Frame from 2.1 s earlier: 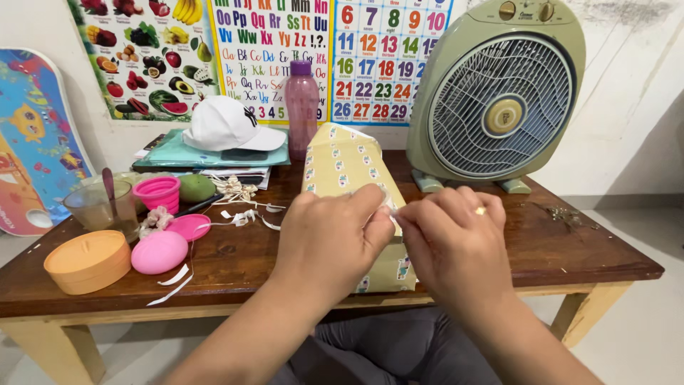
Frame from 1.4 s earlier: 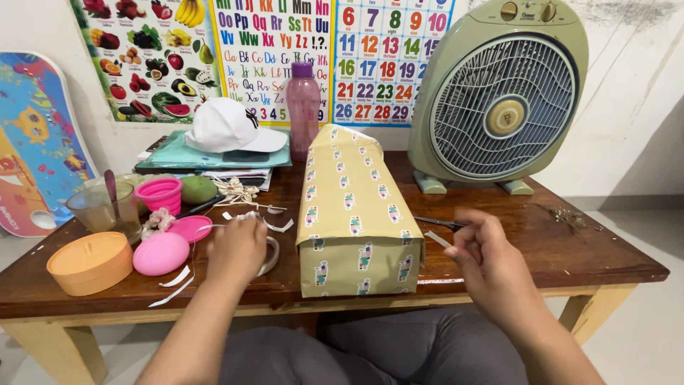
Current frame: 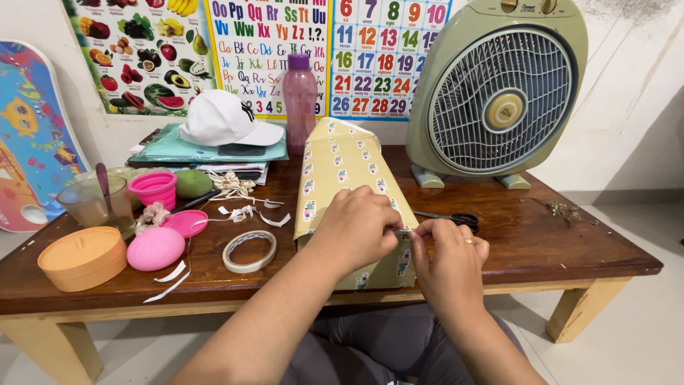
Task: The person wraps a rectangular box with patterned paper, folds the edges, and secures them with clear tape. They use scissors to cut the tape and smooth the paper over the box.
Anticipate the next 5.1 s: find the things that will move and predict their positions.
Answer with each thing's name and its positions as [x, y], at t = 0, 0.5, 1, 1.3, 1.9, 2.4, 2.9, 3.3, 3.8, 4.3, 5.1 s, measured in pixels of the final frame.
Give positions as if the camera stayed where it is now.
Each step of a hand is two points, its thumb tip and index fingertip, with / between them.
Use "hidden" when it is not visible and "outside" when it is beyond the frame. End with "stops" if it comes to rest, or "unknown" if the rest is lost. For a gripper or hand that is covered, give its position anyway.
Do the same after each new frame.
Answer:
left hand: [389, 235]/[393, 231] [403, 232]/[400, 230] [399, 234]/[397, 230] [403, 234]/[399, 229] [406, 229]/[407, 226] [412, 229]/[413, 234] [411, 227]/[413, 227] [331, 244]/[323, 229] [314, 239]/[311, 235] [317, 234]/[314, 229] [319, 235]/[318, 229]
right hand: [412, 237]/[421, 235] [415, 237]/[448, 232] [419, 240]/[427, 236] [419, 241]/[427, 241] [422, 237]/[428, 234] [420, 237]/[428, 233] [420, 234]/[424, 231] [401, 235]/[412, 216] [335, 235]/[335, 225] [336, 236]/[333, 230] [327, 241]/[335, 231]

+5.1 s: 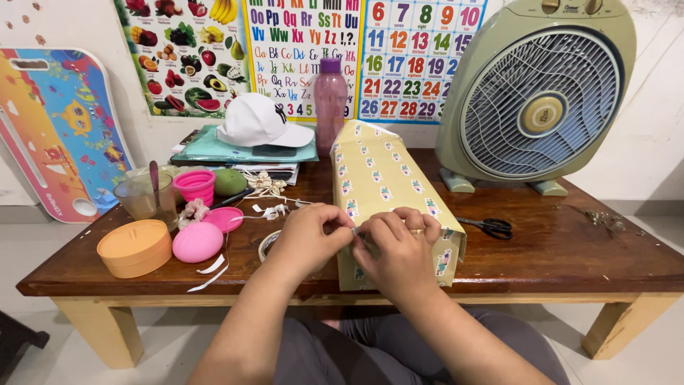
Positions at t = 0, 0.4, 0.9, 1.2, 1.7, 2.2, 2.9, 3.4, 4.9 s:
left hand: [348, 234]/[346, 228] [346, 234]/[346, 227] [347, 235]/[345, 229] [345, 235]/[345, 227] [355, 243]/[343, 233] [360, 232]/[356, 228] [362, 230]/[361, 227] [365, 232]/[362, 224] [370, 234]/[370, 225]
right hand: [356, 240]/[364, 230] [359, 244]/[364, 235] [356, 241]/[364, 234] [356, 239]/[365, 237] [377, 237]/[385, 225] [376, 233]/[381, 227] [377, 234]/[385, 228] [386, 238]/[389, 225] [382, 227]/[379, 228]

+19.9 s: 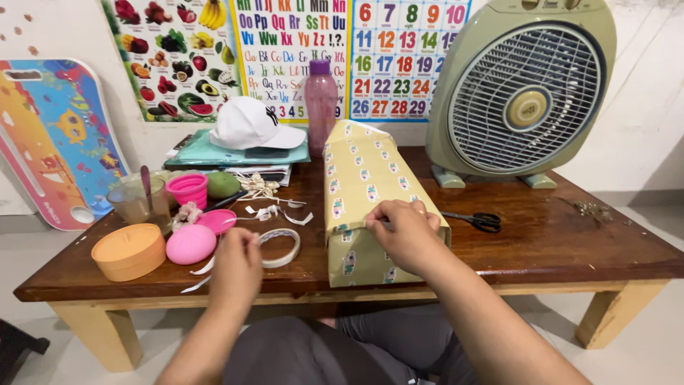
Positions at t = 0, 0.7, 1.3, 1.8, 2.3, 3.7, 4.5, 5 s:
left hand: [257, 235]/[250, 234] [334, 229]/[335, 222] [339, 227]/[341, 221] [361, 218]/[367, 220] [375, 219]/[373, 219] stops
right hand: [369, 225]/[371, 225] [369, 230]/[353, 221] [376, 282]/[369, 252] [404, 221]/[411, 215] [397, 228]/[386, 221] [399, 224]/[383, 218] [393, 216]/[386, 218] [393, 217]/[383, 213]

